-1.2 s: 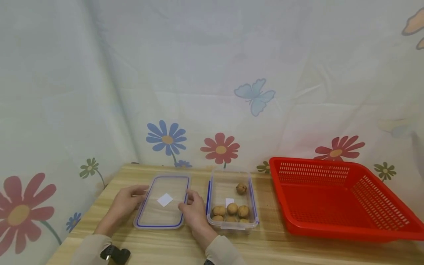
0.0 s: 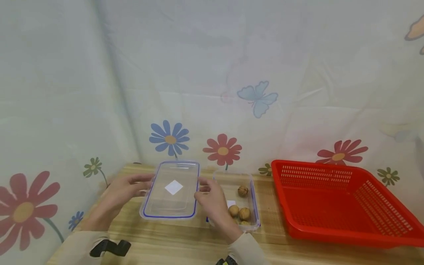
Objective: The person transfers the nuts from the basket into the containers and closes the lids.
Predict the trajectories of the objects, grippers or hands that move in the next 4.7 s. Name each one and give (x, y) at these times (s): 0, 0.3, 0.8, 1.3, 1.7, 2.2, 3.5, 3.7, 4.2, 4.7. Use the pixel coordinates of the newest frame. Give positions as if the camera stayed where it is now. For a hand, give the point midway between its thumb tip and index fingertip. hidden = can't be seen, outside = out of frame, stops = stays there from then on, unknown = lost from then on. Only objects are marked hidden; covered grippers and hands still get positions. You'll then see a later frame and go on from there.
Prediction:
clear plastic lid with blue rim: (172, 189) (185, 187) (202, 185) (221, 183) (231, 181) (235, 179) (233, 177) (233, 179) (233, 189) (232, 193)
left hand: (152, 177) (163, 174) (179, 172) (196, 170) (205, 168) (207, 171) (208, 164) (210, 168) (210, 175) (211, 179)
right hand: (193, 185) (206, 182) (223, 180) (241, 178) (251, 174) (253, 171) (253, 165) (251, 168) (247, 179) (245, 183)

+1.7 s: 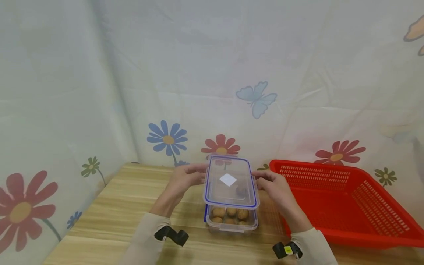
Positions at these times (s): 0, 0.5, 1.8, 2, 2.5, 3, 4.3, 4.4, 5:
clear plastic lid with blue rim: (230, 181) (234, 179) (231, 177) (232, 180) (231, 190) (231, 194) (222, 197) stops
clear plastic container with blue latches: (231, 205) (231, 205) (231, 205) (231, 205) (231, 205) (231, 205) (222, 206) stops
left hand: (203, 169) (205, 171) (207, 165) (208, 168) (208, 175) (209, 179) (202, 184) (202, 183) (200, 186)
right hand: (249, 175) (252, 172) (251, 166) (249, 169) (246, 179) (243, 184) (237, 188) stops

